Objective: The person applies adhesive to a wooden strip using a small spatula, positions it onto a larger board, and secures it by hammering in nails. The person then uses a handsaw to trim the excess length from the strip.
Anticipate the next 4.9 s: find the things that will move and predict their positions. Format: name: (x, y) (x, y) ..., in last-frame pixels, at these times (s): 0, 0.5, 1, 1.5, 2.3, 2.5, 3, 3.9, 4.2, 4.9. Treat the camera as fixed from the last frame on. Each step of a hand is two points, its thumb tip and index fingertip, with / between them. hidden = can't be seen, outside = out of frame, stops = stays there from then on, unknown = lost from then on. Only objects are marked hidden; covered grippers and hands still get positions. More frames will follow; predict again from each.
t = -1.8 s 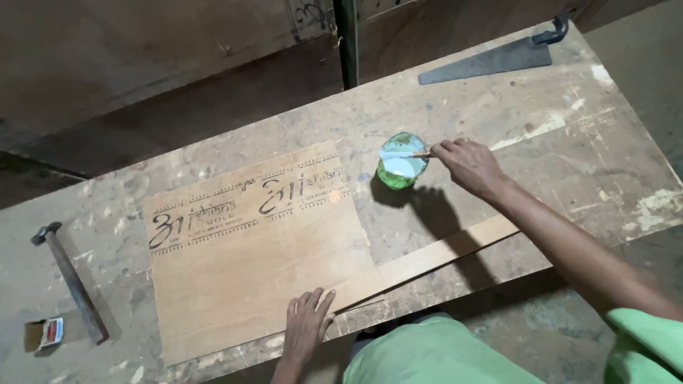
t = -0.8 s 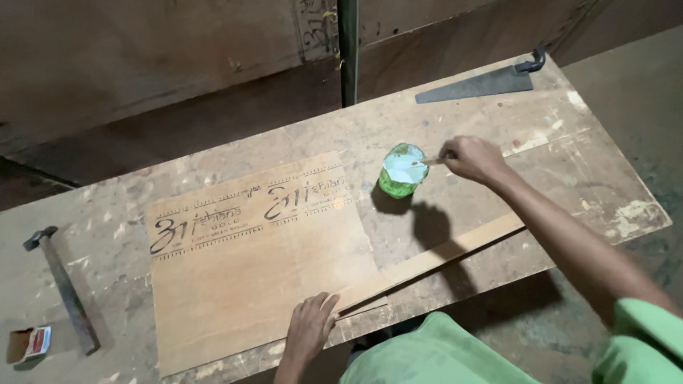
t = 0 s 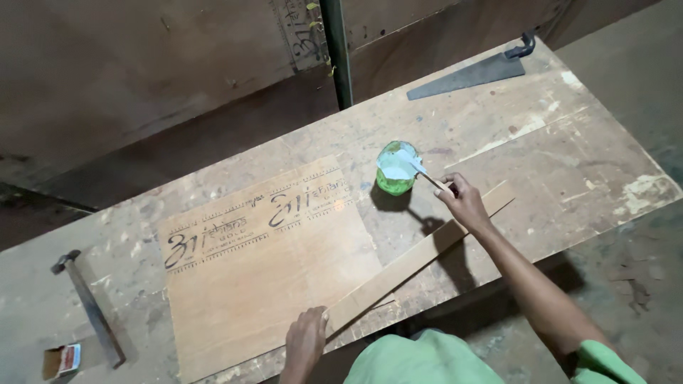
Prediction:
long thin wooden strip: (411, 262) (396, 264) (359, 310) (339, 336) (339, 321) (336, 302) (311, 298) (311, 298) (312, 297) (340, 289)
small wooden glue spatula: (432, 180) (419, 182) (437, 187) (520, 218) (444, 261) (410, 253) (328, 307) (321, 285) (321, 288) (332, 291)
left hand: (324, 316)/(323, 309) (328, 340)/(318, 306) (286, 375)/(279, 339) outside/(242, 361) (246, 378)/(242, 344) (238, 369)/(226, 331) (176, 378)/(163, 363) (170, 376)/(158, 371) (253, 339)/(240, 317) (273, 325)/(272, 310)
right hand: (437, 193)/(443, 183) (424, 196)/(431, 189) (439, 207)/(442, 204) (490, 223)/(488, 221) (451, 287)/(453, 280) (413, 288)/(413, 283) (338, 324)/(339, 322) (331, 303)/(333, 302) (331, 308)/(332, 307) (341, 315)/(342, 310)

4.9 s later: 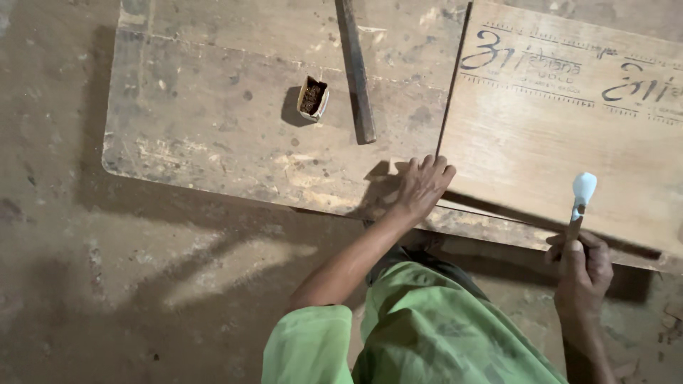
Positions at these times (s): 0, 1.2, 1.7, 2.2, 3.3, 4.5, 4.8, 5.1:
long thin wooden strip: (534, 203) (530, 202) (526, 198) (562, 207) (570, 226) (577, 230) (574, 226) (558, 217)
small wooden glue spatula: (577, 214) (570, 219) (560, 216) (524, 222) (554, 240) (641, 265) (650, 265) (670, 268)
left hand: (430, 180)/(443, 168) (448, 202)/(450, 167) (447, 203)/(450, 169) (420, 207)/(427, 185) (421, 203)/(443, 171) (423, 202)/(444, 174) (419, 201)/(440, 171) (406, 194)/(430, 167)
right hand: (572, 243)/(569, 237) (565, 245)/(562, 238) (557, 242)/(552, 236) (529, 244)/(530, 232) (560, 262)/(563, 251) (639, 285)/(651, 276) (644, 289)/(659, 277) (657, 288)/(676, 277)

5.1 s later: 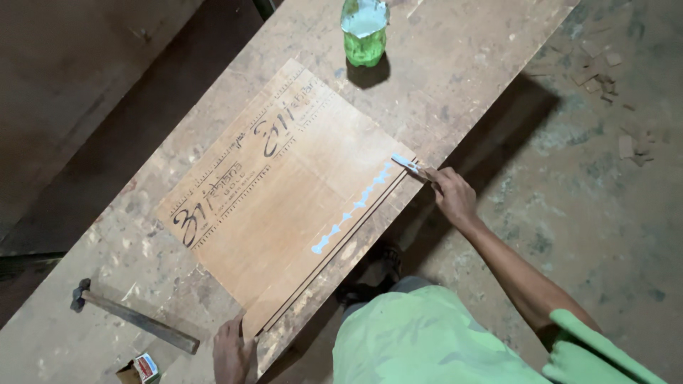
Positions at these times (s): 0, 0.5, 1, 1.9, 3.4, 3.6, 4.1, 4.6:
long thin wooden strip: (331, 237) (328, 235) (328, 236) (329, 236) (326, 242) (321, 247) (316, 254) (314, 253)
small wooden glue spatula: (418, 171) (420, 162) (424, 154) (443, 157) (394, 207) (401, 190) (339, 260) (376, 235)
left hand: (256, 341)/(242, 313) (258, 338)/(243, 310) (259, 342)/(244, 309) (258, 340)/(243, 312) (255, 348)/(241, 322) (253, 350)/(238, 326) (246, 354)/(232, 328) (247, 353)/(232, 328)
right hand: (434, 186)/(427, 171) (436, 176)/(429, 159) (438, 172)/(431, 156) (449, 176)/(448, 160) (420, 226)/(405, 209) (415, 207)/(408, 192) (353, 267)/(345, 261) (393, 255)/(380, 238)

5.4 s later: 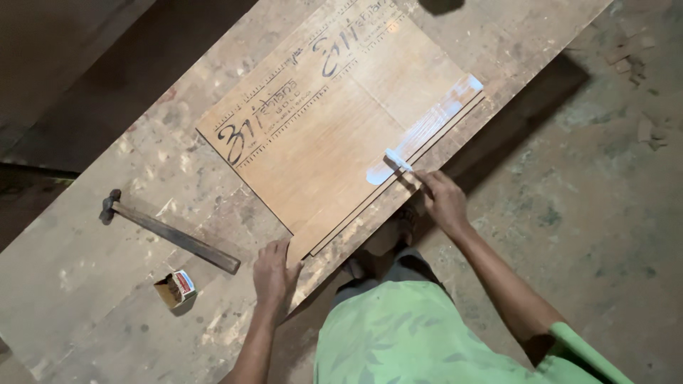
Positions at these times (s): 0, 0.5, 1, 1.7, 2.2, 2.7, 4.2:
long thin wooden strip: (383, 169) (377, 171) (375, 175) (367, 187) (371, 174) (371, 174) (366, 185)
small wooden glue spatula: (411, 171) (400, 168) (366, 214) (367, 208) (337, 237) (328, 243) (368, 210)
left hand: (302, 265)/(288, 238) (298, 267)/(285, 239) (298, 268)/(282, 242) (292, 286)/(268, 258) (283, 292)/(262, 265) (281, 293)/(262, 268) (290, 279)/(273, 258)
right hand: (426, 191)/(417, 172) (416, 189)/(403, 173) (379, 227)/(369, 211) (384, 226)/(372, 209) (355, 250)/(346, 238) (351, 256)/(337, 240) (390, 227)/(379, 209)

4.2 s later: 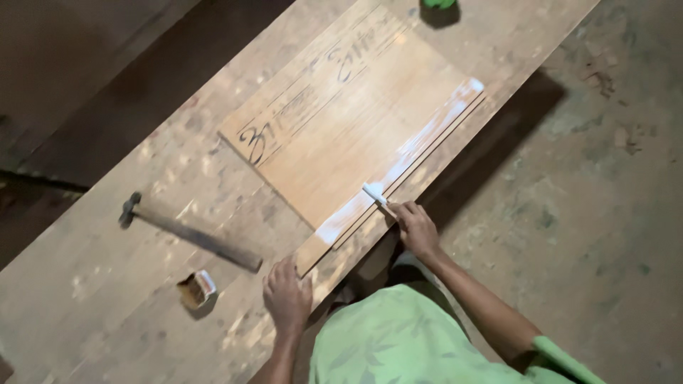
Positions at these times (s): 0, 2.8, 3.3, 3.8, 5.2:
long thin wooden strip: (386, 177) (429, 98) (429, 98) (429, 98) (395, 189)
small wooden glue spatula: (384, 205) outside outside outside hidden
right hand: (406, 221)/(394, 204) outside outside (429, 28)/outside (481, 131)/(476, 119)

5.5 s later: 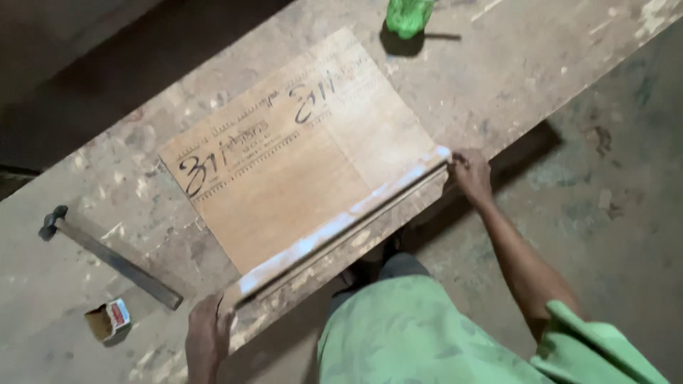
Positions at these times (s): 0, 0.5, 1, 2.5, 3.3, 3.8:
long thin wooden strip: (333, 229) (339, 222) (342, 236) (340, 226) (353, 220) (353, 220)
hammer with wooden handle: (113, 260) (113, 260) (113, 260) (113, 260) (128, 218) (318, 241)
small cardboard box of nails: (108, 320) (108, 320) (108, 320) (108, 320) (123, 292) (255, 232)
left hand: (233, 307)/(219, 289) (239, 310)/(217, 284) (252, 320)/(234, 294) (224, 319)/(188, 304) (125, 296)/(85, 298) (258, 243)/(236, 219)
right hand: (457, 157)/(454, 148) (452, 165)/(450, 144) (450, 173)/(445, 158) (401, 172)/(399, 154) (150, 260)/(149, 234) (315, 273)/(328, 261)

